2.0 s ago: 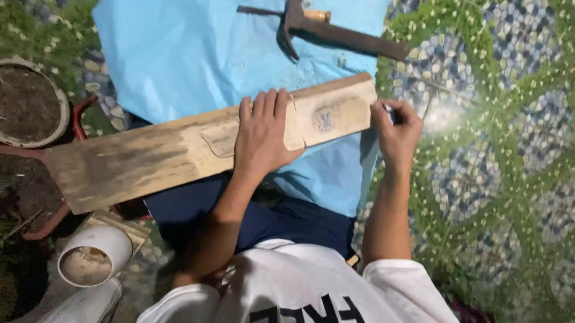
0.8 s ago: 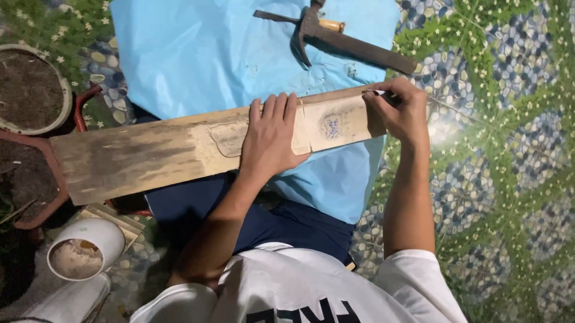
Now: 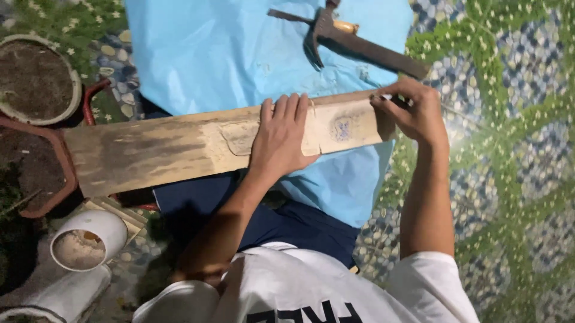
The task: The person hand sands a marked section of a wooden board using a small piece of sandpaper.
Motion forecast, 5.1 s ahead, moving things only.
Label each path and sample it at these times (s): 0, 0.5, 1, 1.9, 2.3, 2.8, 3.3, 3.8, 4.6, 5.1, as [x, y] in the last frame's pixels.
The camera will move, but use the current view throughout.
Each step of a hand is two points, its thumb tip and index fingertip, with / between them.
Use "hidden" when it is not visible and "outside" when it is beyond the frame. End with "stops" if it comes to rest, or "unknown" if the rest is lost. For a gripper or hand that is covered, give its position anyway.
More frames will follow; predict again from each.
small folded piece of dark sandpaper: [390, 99] [372, 97] [369, 97] [360, 103] [364, 99] [360, 104] [363, 96] [412, 101] [393, 111] [389, 107]
right hand: [376, 101]/[377, 94] [365, 101]/[363, 93] [365, 103]/[364, 96] [353, 106]/[351, 100] [365, 105]/[361, 100] [360, 108]/[355, 101] [360, 102]/[356, 97] [399, 100]/[402, 93] [383, 105]/[387, 104] [381, 105]/[384, 102]

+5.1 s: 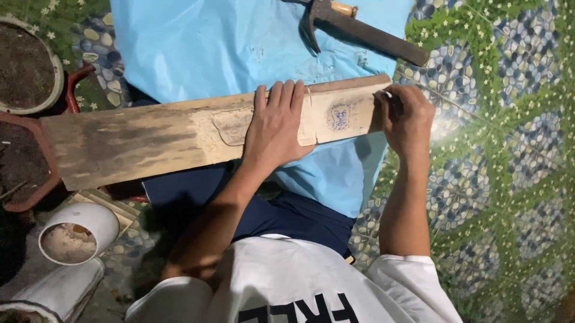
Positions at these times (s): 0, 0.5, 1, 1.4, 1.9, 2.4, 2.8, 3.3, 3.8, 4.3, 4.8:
small folded piece of dark sandpaper: [390, 98] [387, 96] [377, 92] [375, 91] [367, 92] [366, 95] [364, 94] [357, 92] [369, 94] [369, 93] [374, 88]
right hand: [381, 95]/[384, 92] [377, 92]/[380, 89] [371, 87]/[369, 84] [372, 87]/[367, 85] [367, 87]/[360, 88] [363, 92]/[358, 91] [361, 90]/[356, 87] [354, 89]/[349, 88] [366, 93]/[364, 89] [365, 94]/[367, 89] [371, 90]/[369, 84]

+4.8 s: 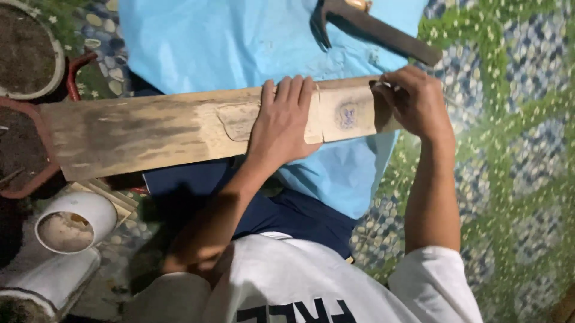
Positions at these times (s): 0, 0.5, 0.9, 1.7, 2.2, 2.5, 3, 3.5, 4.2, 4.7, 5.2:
small folded piece of dark sandpaper: [386, 86] [374, 82] [363, 83] [428, 99] [397, 88] [394, 88] [403, 91] [393, 83] [396, 83] [389, 90] [384, 88]
right hand: [382, 87]/[382, 82] [371, 84]/[371, 77] [368, 86]/[361, 79] [412, 99]/[414, 95] [386, 88]/[389, 78] [384, 88]/[385, 81] [392, 94]/[397, 86] [382, 85]/[388, 76] [386, 86]/[391, 76] [375, 89]/[383, 84] [377, 90]/[381, 85]

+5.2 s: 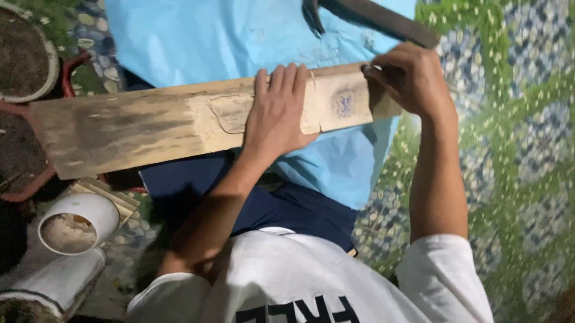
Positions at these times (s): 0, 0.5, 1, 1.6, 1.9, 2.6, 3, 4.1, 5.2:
small folded piece of dark sandpaper: [377, 69] [364, 72] [372, 67] [378, 66] [388, 69] [438, 55] [438, 65] [399, 64] [406, 67]
left hand: [315, 126]/[299, 65] [314, 128]/[297, 66] [314, 123]/[293, 64] [316, 121]/[292, 66] [312, 125]/[295, 62] [312, 122]/[296, 59] [314, 125]/[304, 60] [325, 120]/[303, 63] [323, 119]/[305, 62]
right hand: [371, 72]/[374, 66] [362, 75]/[360, 68] [368, 69]/[365, 61] [367, 66]/[374, 58] [377, 74]/[382, 61] [421, 56]/[427, 47] [418, 64]/[425, 56] [386, 65]/[390, 53] [392, 70]/[398, 59]

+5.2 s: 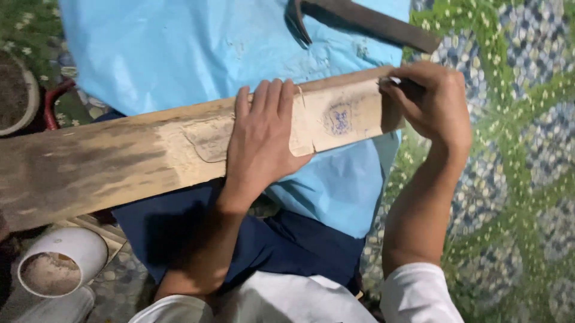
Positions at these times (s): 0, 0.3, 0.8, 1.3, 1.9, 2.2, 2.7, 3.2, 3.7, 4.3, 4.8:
small folded piece of dark sandpaper: [402, 83] [394, 82] [387, 84] [395, 79] [387, 78] [378, 82] [383, 76] [362, 80] [370, 74] [384, 78] [394, 76]
right hand: [387, 86]/[393, 74] [381, 87]/[382, 75] [374, 86]/[381, 76] [380, 85]/[385, 73] [373, 82]/[378, 70] [363, 83]/[369, 74] [369, 80]/[370, 71] [349, 84]/[351, 76] [360, 82]/[356, 71] [367, 80]/[374, 70] [379, 81]/[382, 70]

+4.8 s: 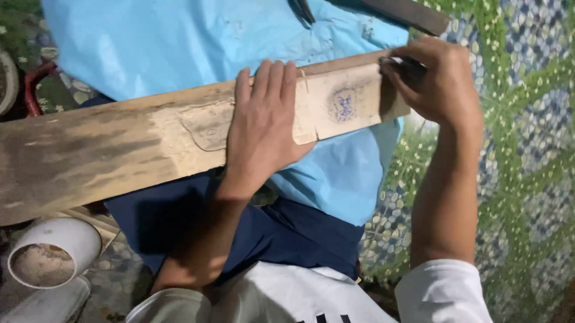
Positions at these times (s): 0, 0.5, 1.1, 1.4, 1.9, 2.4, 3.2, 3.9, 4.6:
small folded piece of dark sandpaper: [404, 63] [404, 71] [400, 62] [384, 61] [384, 61] [374, 69] [384, 69] [405, 69] [406, 70]
right hand: [388, 67]/[392, 55] [392, 73]/[395, 63] [384, 62]/[389, 54] [376, 65]/[373, 54] [371, 64]/[372, 56] [368, 70]/[363, 65] [372, 68]/[373, 61] [394, 71]/[394, 58] [393, 74]/[396, 60]

